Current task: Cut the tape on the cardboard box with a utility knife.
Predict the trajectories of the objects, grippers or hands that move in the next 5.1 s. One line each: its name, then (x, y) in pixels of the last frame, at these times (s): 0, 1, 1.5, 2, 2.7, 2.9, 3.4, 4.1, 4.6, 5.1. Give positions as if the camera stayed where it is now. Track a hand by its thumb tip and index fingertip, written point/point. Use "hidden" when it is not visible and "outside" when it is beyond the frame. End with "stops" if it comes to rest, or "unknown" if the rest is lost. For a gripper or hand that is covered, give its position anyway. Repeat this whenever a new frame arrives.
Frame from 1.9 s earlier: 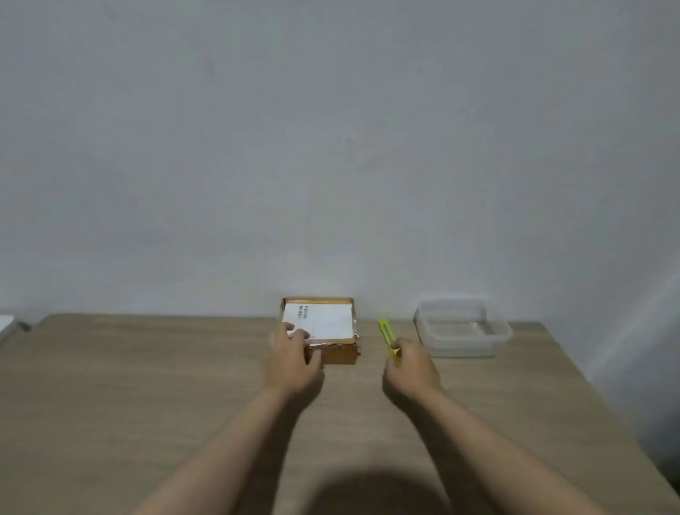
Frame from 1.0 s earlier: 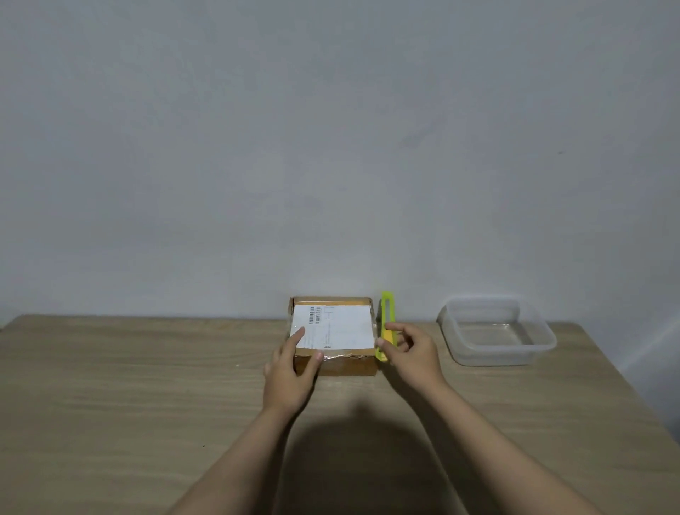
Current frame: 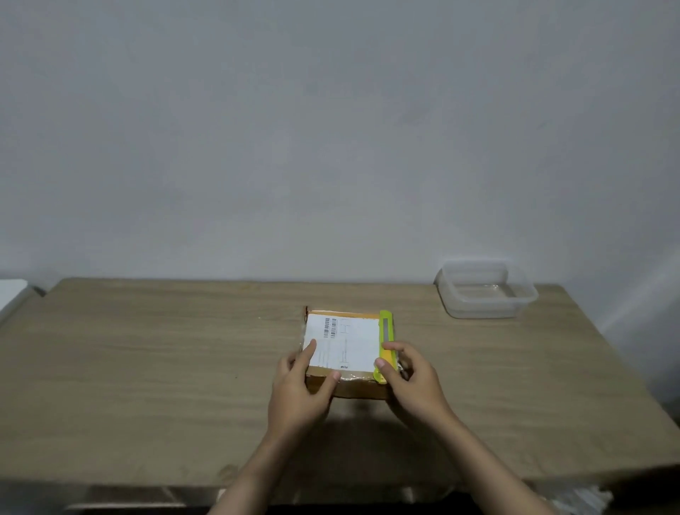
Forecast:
cardboard box with white label: (351, 351) (349, 397) (350, 398) (352, 398) (350, 398) (350, 398) (352, 399) (352, 401) (357, 406) (372, 422)
yellow-green utility knife: (386, 346) (431, 403) (431, 403) (419, 397) (439, 419) (436, 400) (431, 415) (443, 436) (457, 444) (459, 447)
left hand: (335, 371)/(313, 338) (337, 425)/(314, 387) (339, 427)/(316, 377) (341, 428)/(317, 375) (339, 430)/(316, 375) (338, 431)/(318, 376) (339, 431)/(317, 376) (342, 431)/(318, 375) (339, 430)/(327, 397) (348, 473)/(344, 402)
right hand: (378, 361)/(381, 347) (431, 410)/(433, 404) (435, 414)/(426, 391) (423, 407)/(412, 382) (451, 426)/(430, 407) (443, 406)/(427, 386) (437, 418)/(422, 402) (453, 436)/(435, 421) (461, 450)/(448, 427) (463, 457)/(452, 429)

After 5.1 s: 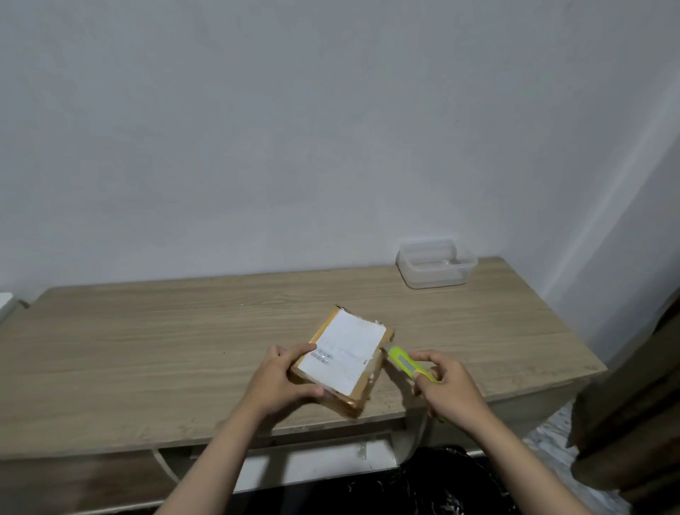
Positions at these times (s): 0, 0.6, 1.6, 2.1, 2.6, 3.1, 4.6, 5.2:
cardboard box with white label: (343, 359) (348, 358) (353, 358) (359, 368) (364, 374) (367, 375) (380, 380) (361, 349)
yellow-green utility knife: (412, 367) (412, 360) (436, 372) (436, 378) (439, 380) (446, 383) (461, 401) (455, 364)
left hand: (325, 398)/(320, 349) (342, 396)/(327, 348) (354, 402)/(326, 350) (331, 362)/(330, 332) (347, 396)/(335, 355) (354, 402)/(333, 338) (378, 416)/(335, 350) (341, 367)/(309, 342)
right hand: (416, 374)/(406, 355) (411, 364)/(406, 344) (439, 379)/(430, 359) (438, 385)/(431, 362) (440, 387)/(433, 366) (446, 389)/(440, 368) (464, 407)/(446, 385) (459, 375)/(446, 349)

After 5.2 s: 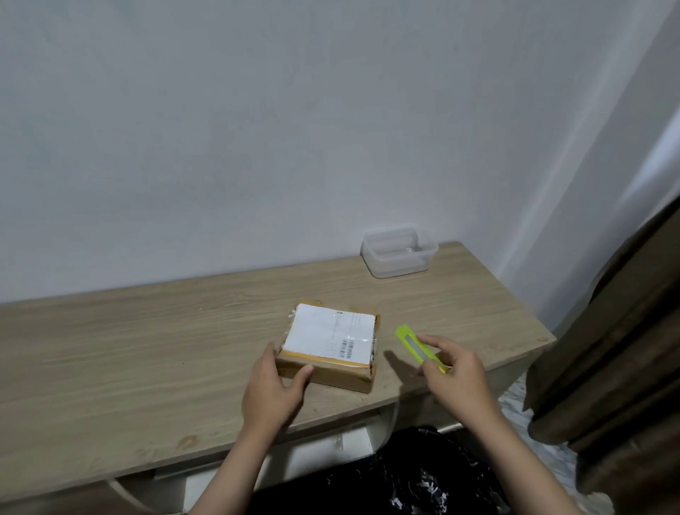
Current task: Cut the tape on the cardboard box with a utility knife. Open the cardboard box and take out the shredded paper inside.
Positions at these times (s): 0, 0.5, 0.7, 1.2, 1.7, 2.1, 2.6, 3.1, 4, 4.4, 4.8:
cardboard box with white label: (330, 344) (328, 331) (322, 321) (299, 306) (297, 303) (292, 301) (291, 300) (302, 331) (301, 370) (302, 373) (302, 363)
yellow-green utility knife: (423, 350) (401, 335) (395, 324) (363, 295) (335, 282) (343, 277) (348, 272) stops
left hand: (311, 365)/(276, 342) (372, 365)/(301, 331) (340, 359)/(309, 328) (274, 326)/(248, 313) (301, 333)/(237, 310) (287, 330)/(237, 312) (282, 329)/(236, 313) (298, 356)/(249, 328) (289, 403)/(246, 349) (291, 397)/(251, 352) (292, 388)/(251, 351)
right hand: (427, 361)/(413, 337) (405, 339)/(397, 313) (398, 327)/(391, 304) (363, 295)/(363, 288) (352, 280)/(347, 276) (343, 283)/(344, 276) (333, 271)/(329, 263) (337, 328)/(339, 316) (327, 382)/(329, 348) (334, 368)/(334, 349) (328, 318)/(339, 281)

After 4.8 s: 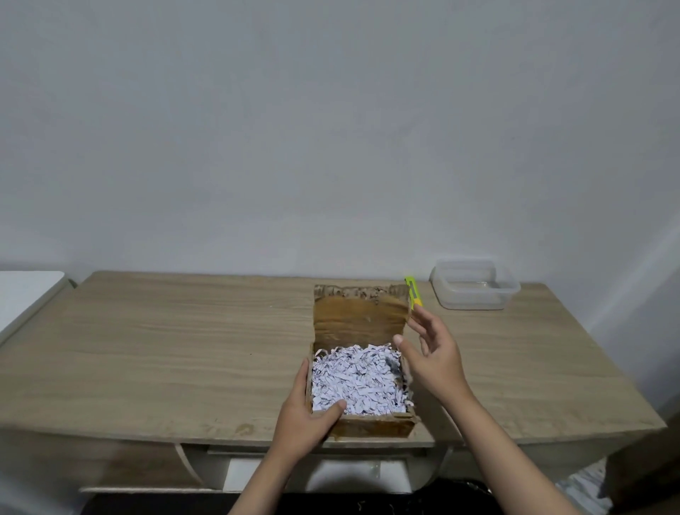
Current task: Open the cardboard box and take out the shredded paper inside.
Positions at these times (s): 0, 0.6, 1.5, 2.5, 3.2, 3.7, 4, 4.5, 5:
left hand: (347, 405)/(313, 358) (348, 403)/(295, 357) (356, 365)/(331, 349) (337, 385)/(329, 365) (344, 384)/(342, 388) (351, 382)/(342, 372) (334, 412)/(348, 388) (345, 404)/(351, 390) (340, 409)/(345, 376)
right hand: (393, 342)/(411, 307) (382, 355)/(396, 319) (362, 386)/(380, 343) (370, 396)/(376, 358) (363, 405)/(377, 355) (357, 409)/(375, 354) (358, 414)/(366, 367) (359, 414)/(369, 366) (359, 416)/(372, 366)

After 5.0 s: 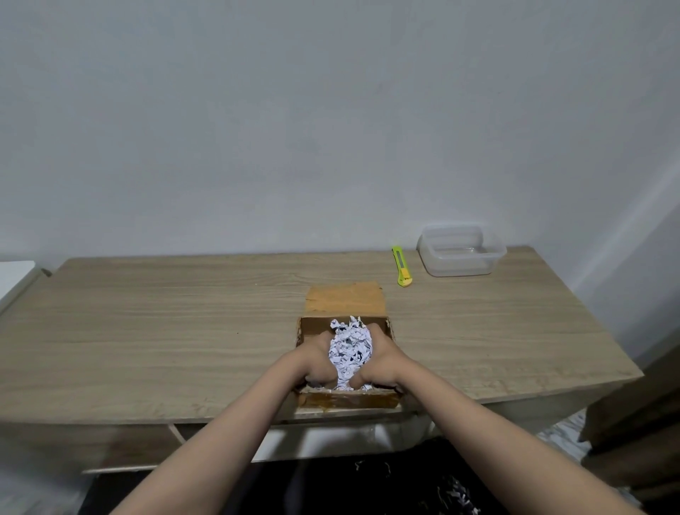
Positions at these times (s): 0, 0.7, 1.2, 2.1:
white shredded paper: (350, 353) (351, 352) (350, 351) (345, 327)
left hand: (329, 381)/(333, 349) (331, 381)/(340, 334) (327, 372)/(340, 324) (330, 354)/(333, 306)
right hand: (348, 387)/(360, 338) (348, 382)/(360, 331) (347, 381)/(358, 339) (342, 355)/(350, 307)

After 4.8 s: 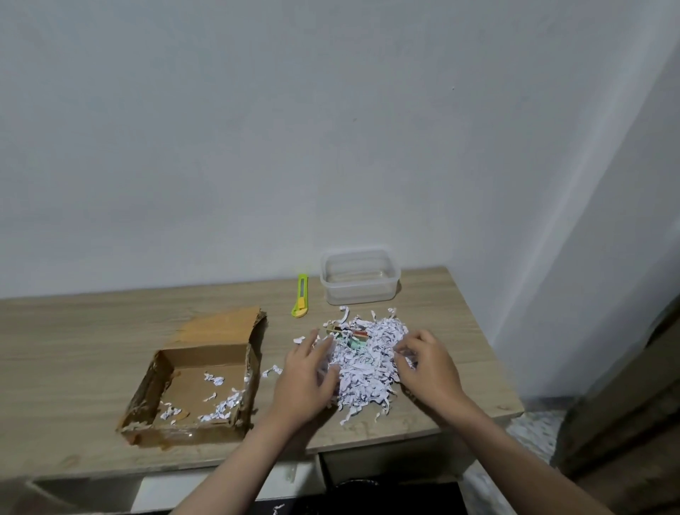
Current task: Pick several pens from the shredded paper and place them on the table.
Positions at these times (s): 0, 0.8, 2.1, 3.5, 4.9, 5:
white shredded paper: (361, 364) (362, 368) (365, 369) (362, 367) (343, 374) (343, 374)
bundle of pens with green highlighter: (350, 336) (350, 336) (397, 295) (425, 302) stops
left hand: (337, 363)/(332, 334) (342, 378)/(337, 347) (339, 379)/(332, 354) (340, 384)/(346, 360) (341, 403)/(336, 377) (341, 403)/(336, 377)
right hand: (396, 356)/(392, 352) (402, 341)/(400, 341) (413, 302)/(413, 290) (362, 381)/(355, 356) (360, 357)/(360, 346) (362, 349)/(363, 337)

